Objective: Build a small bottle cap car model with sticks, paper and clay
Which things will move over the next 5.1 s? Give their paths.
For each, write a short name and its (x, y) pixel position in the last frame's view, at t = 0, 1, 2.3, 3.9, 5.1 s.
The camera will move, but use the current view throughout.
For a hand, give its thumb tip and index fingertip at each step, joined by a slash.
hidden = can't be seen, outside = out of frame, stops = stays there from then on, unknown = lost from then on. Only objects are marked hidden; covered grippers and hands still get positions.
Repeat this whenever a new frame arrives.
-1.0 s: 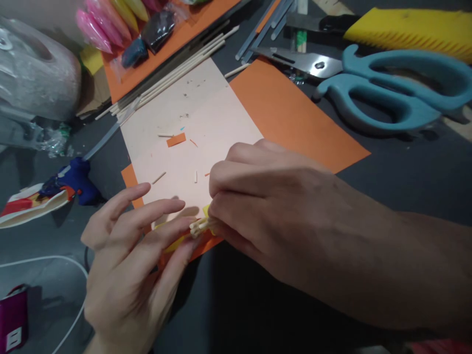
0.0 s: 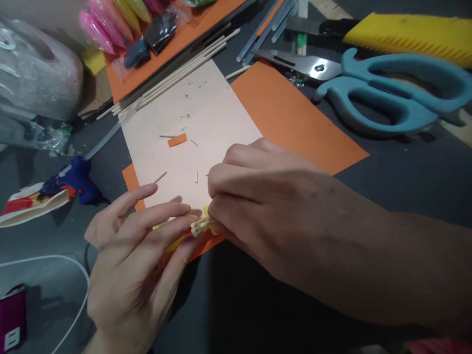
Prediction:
yellow and orange car model with sticks: (193, 231) (193, 230) (193, 230) (193, 230) (192, 219)

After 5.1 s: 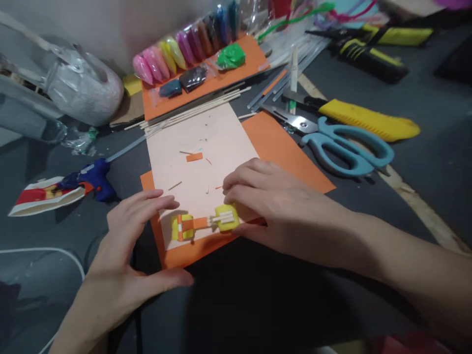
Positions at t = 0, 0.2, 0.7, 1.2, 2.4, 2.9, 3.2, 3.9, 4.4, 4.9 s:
yellow and orange car model with sticks: (204, 222) (204, 222) (206, 210) (204, 212) (206, 210) (208, 207) stops
right hand: (235, 220)/(230, 210) (237, 208)/(229, 193) (239, 218)/(228, 187) (232, 210)/(227, 192) (232, 201)/(231, 190) (234, 215)/(225, 187) (257, 155)/(256, 166) (277, 143)/(269, 153) (273, 147)/(263, 154) (274, 151)/(263, 160)

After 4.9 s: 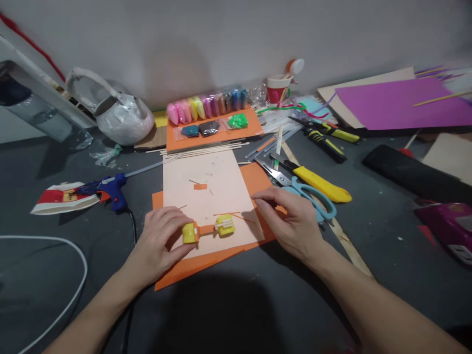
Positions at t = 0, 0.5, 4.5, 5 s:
yellow and orange car model with sticks: (207, 230) (180, 201) hidden hidden
black smartphone: (6, 71) (6, 71) (46, 115) (44, 111)
left hand: (193, 239)/(192, 224) (167, 217)/(162, 206) (24, 118)/outside (15, 114)/outside
right hand: (259, 198)/(252, 203) (240, 224)/(235, 227) unknown

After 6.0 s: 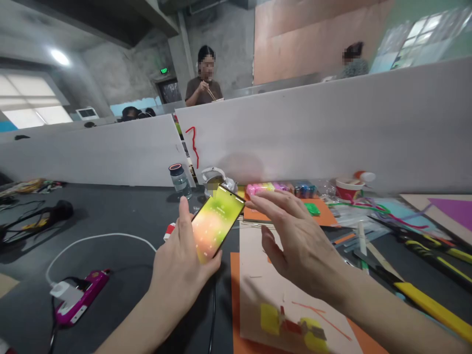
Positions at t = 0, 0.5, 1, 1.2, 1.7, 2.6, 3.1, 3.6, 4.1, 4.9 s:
black smartphone: (216, 222) (165, 220) (112, 282) (101, 297) (100, 320) (107, 325) (107, 330) (112, 325) (117, 321) (117, 323)
left hand: (215, 247)/(180, 196) (175, 234)/(137, 206) (128, 293)/(72, 278) (117, 311)/(57, 297) (80, 340)/(73, 328) (100, 322)/(87, 317) (104, 321)/(91, 316) (101, 317)/(89, 311) (100, 317)/(95, 307) (111, 328)/(92, 312)
right hand: (269, 224)/(249, 199) (223, 256)/(207, 252) (132, 232)/(100, 263) (128, 244)/(82, 285) (130, 251)/(71, 308) (116, 267)/(79, 314) (112, 272)/(80, 319) (121, 266)/(87, 312) (133, 260)/(95, 301) (136, 259)/(97, 299)

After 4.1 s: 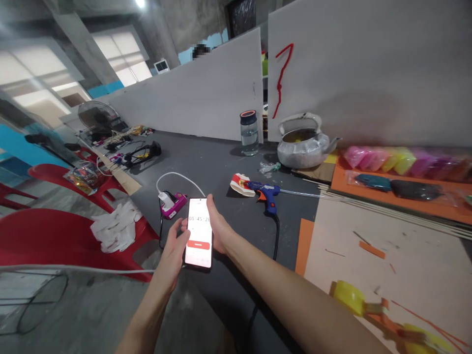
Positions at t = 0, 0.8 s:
left hand: (191, 225)/(184, 218) (198, 235)/(183, 219)

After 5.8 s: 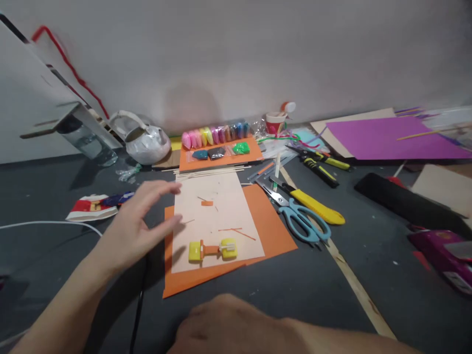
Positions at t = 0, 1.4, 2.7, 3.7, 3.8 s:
bag of green clay: (240, 148) (240, 148) (267, 190) (245, 154) (240, 145)
left hand: (179, 214)/(181, 192) (176, 225)/(180, 224) (157, 219)/(159, 211) (190, 186)/(194, 184) (190, 186)/(194, 184)
right hand: outside/(170, 350) (241, 200)/(240, 201) (269, 179)/(267, 195) (246, 159)/(243, 153) (238, 150)/(238, 143)

